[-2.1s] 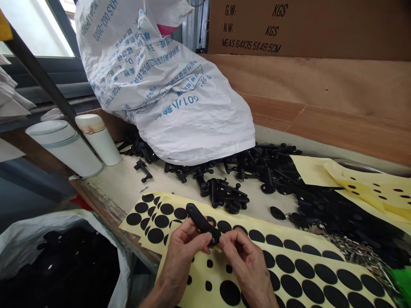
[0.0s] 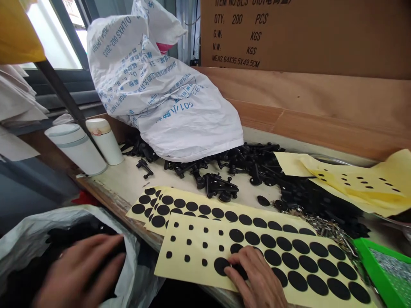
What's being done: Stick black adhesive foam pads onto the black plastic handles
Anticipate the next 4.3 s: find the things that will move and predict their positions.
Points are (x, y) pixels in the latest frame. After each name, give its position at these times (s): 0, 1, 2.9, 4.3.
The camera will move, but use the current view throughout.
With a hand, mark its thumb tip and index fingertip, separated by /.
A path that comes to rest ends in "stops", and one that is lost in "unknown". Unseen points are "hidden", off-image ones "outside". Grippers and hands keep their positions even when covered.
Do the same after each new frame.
black plastic handle: hidden hidden (229, 177) (216, 207)
black foam pad: (222, 266) (221, 254) hidden (224, 218)
yellow backing sheet of black pads: (258, 255) (258, 248) stops
right hand: (232, 268)/(232, 269) (233, 256)/(230, 258) unknown

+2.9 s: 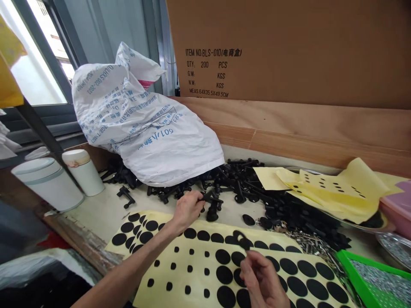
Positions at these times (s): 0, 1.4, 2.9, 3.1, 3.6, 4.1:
black plastic handle: (209, 199) (196, 236) (194, 236) stops
left hand: (205, 203)/(207, 206) (197, 236)/(204, 235) (195, 236)/(201, 233) stops

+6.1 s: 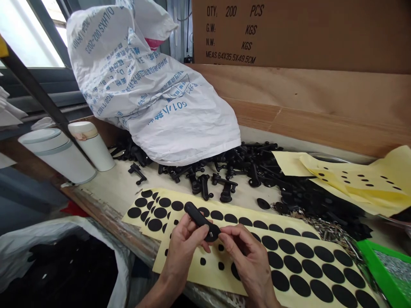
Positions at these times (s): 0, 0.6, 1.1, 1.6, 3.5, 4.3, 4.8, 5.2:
black foam pad: hidden hidden hidden hidden (238, 235) (237, 237) (239, 237) (260, 229)
right hand: (222, 233)/(219, 235) (222, 232)/(223, 242) (223, 233)/(225, 243) (222, 229)/(227, 242) (250, 242)/(245, 237) (244, 239)/(246, 249) (248, 235)/(242, 229) (271, 229)/(268, 239)

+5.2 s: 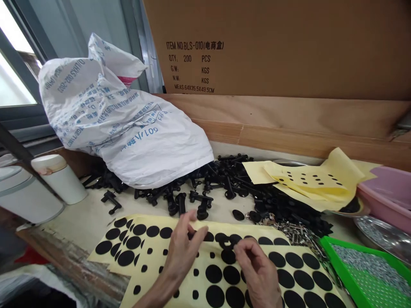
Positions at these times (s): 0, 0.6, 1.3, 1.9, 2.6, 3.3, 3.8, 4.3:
black plastic handle: (202, 206) (201, 230) (194, 233) (192, 235) (192, 237) stops
black foam pad: (227, 245) (228, 218) (210, 246) (202, 242) (198, 248) stops
left hand: (206, 224)/(202, 212) (192, 230)/(199, 233) (192, 249)/(195, 227) (187, 235)/(197, 231) (188, 235)/(197, 232) (188, 235)/(196, 233) (195, 243)/(195, 232) (188, 237)/(196, 232)
right hand: (236, 242)/(236, 253) (231, 239)/(233, 228) (219, 249)/(217, 260) (210, 244)/(208, 256) (206, 245)/(206, 259) stops

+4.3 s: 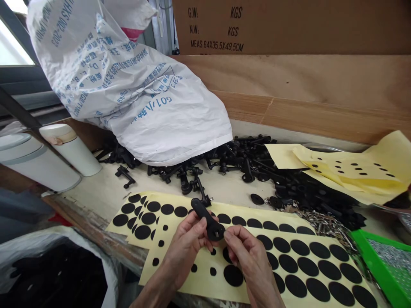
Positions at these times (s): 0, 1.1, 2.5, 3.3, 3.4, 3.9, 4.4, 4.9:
black plastic handle: (202, 191) (202, 191) (202, 191) (202, 191) (202, 191) (202, 191) (208, 193) (205, 222)
black foam pad: (227, 254) (227, 254) (227, 254) (225, 268) (225, 264) (230, 248) (253, 230) (212, 239)
left hand: (207, 219)/(214, 214) (213, 225)/(213, 219) (156, 290)/(154, 262) (214, 277)/(219, 266) (213, 266)/(217, 267) (224, 247)/(224, 258) (215, 192)/(211, 203) (206, 219)/(205, 219)
right hand: (224, 229)/(224, 243) (228, 234)/(223, 222) (232, 256)/(232, 256) (236, 269)/(241, 281) (237, 268)/(242, 281) (242, 249)/(244, 263) (266, 242)/(263, 246) (222, 238)/(223, 256)

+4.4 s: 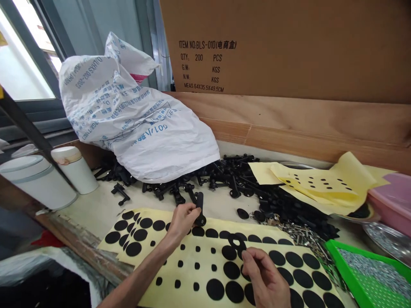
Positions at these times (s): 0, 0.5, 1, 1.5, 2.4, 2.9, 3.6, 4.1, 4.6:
black plastic handle: (199, 209) (194, 237) (195, 238) (194, 238) (194, 237) (195, 237) (191, 238) (185, 241) hidden
black foam pad: (237, 242) (199, 251) (199, 251) (198, 251) (198, 251) (199, 251) (199, 251) (192, 257) hidden
left hand: (203, 207)/(200, 218) (194, 231)/(195, 232) (194, 233)/(195, 233) (193, 233)/(194, 233) (193, 233)/(194, 233) (197, 236)/(195, 231) (197, 240)/(193, 234) (194, 243)/(189, 236) unknown
right hand: (245, 251)/(245, 257) (207, 248)/(209, 267) (206, 249)/(208, 264) (205, 248)/(207, 264) (205, 247)/(208, 263) (207, 249)/(208, 265) (220, 258)/(210, 241) (200, 244)/(199, 253) (223, 294)/(223, 293)

